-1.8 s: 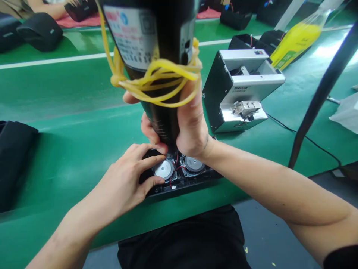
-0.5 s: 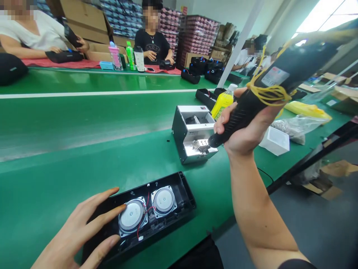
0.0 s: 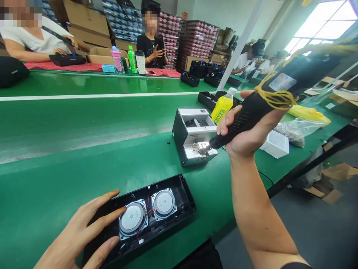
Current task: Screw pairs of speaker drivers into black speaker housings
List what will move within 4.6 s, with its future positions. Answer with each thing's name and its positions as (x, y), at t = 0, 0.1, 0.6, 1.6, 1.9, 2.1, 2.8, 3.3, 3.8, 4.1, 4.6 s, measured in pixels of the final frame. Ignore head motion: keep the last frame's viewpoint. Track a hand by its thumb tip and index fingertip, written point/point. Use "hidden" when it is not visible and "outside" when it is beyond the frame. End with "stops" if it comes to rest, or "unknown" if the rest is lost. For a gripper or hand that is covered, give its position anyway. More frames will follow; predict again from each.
black electric screwdriver with yellow cord: (271, 97) (272, 98) (266, 97) hidden (57, 140) (68, 145) (60, 151) (35, 165) (16, 169) (17, 170) (31, 163)
left hand: (109, 235)/(121, 211) (109, 236)/(121, 210) (109, 234)/(121, 210) (126, 227)/(110, 188) (133, 231)/(117, 199) (131, 232)/(111, 216) (131, 229)/(109, 218) (132, 231)/(116, 208) (132, 231)/(116, 207) (132, 231)/(116, 204) (132, 231)/(114, 211)

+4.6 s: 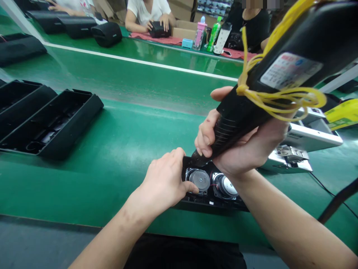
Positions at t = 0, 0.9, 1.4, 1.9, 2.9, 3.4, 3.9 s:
black electric screwdriver with yellow cord: (271, 86) (256, 94) (231, 114) hidden hidden hidden hidden
left hand: (194, 189)/(185, 166) (194, 186)/(184, 167) (194, 185)/(187, 161) (188, 182)/(182, 160) unknown
right hand: (317, 88)/(212, 97) (275, 111)/(199, 113) (249, 136)/(188, 135) unknown

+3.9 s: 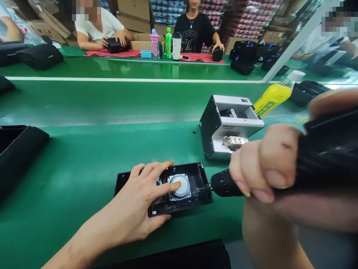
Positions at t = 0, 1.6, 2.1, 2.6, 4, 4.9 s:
black electric screwdriver with yellow cord: hidden (242, 190) (293, 177) outside hidden (172, 191)
left hand: (163, 207)/(181, 187) (169, 210)/(182, 189) (166, 208)/(181, 188) (162, 202)/(180, 187) (165, 214)/(178, 182) (166, 212)/(178, 186)

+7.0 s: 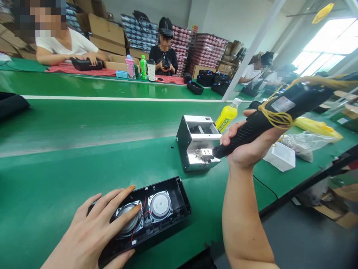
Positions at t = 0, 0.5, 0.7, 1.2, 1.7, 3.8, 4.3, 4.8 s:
black electric screwdriver with yellow cord: (271, 116) (273, 120) (273, 135) (172, 181) (152, 177) (315, 118) (257, 124) (296, 123)
left hand: (126, 238)/(142, 209) (125, 237)/(140, 208) (127, 239)/(141, 207) (129, 243)/(141, 209) (129, 245)/(141, 211) (132, 229)/(138, 206) unknown
right hand: (298, 121)/(244, 114) (306, 123)/(242, 112) (337, 121)/(249, 108) (196, 168)/(149, 159) (154, 189)/(129, 168) outside/(276, 111) (269, 127)/(233, 119) (338, 132)/(257, 112)

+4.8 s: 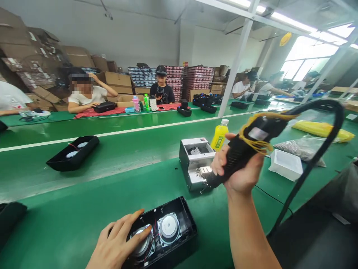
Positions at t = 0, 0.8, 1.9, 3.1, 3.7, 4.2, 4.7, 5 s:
black electric screwdriver with yellow cord: (247, 146) (126, 207) (104, 223) (99, 236) (92, 239) (108, 229) (114, 225) (117, 223)
left hand: (138, 264)/(148, 230) outside/(141, 248) outside/(138, 256) outside/(139, 253) outside/(140, 254) (109, 266)/(120, 254) (111, 263)/(122, 263) (113, 265)/(120, 264)
right hand: (268, 151)/(224, 139) (133, 215)/(105, 204) (103, 235)/(92, 215) (96, 241)/(84, 227) (94, 249)/(73, 232) (105, 249)/(98, 218) unknown

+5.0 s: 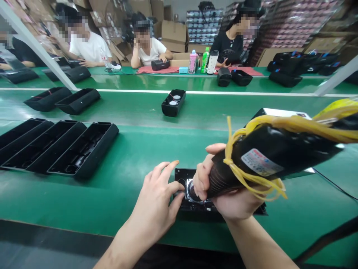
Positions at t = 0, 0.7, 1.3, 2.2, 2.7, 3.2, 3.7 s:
black electric screwdriver with yellow cord: (252, 161) outside (326, 145) (321, 142) (334, 142) (317, 143) (324, 144)
left hand: (179, 191)/(182, 193) (180, 194)/(180, 196) (177, 200)/(182, 197) (177, 196)/(179, 198) (176, 197)/(178, 197) (179, 193)/(180, 197) (181, 194)/(181, 201)
right hand: (267, 173)/(209, 151) outside/(316, 130) outside/(281, 133) (344, 152)/(278, 146) outside/(287, 161) (340, 153)/(283, 140) outside/(279, 132)

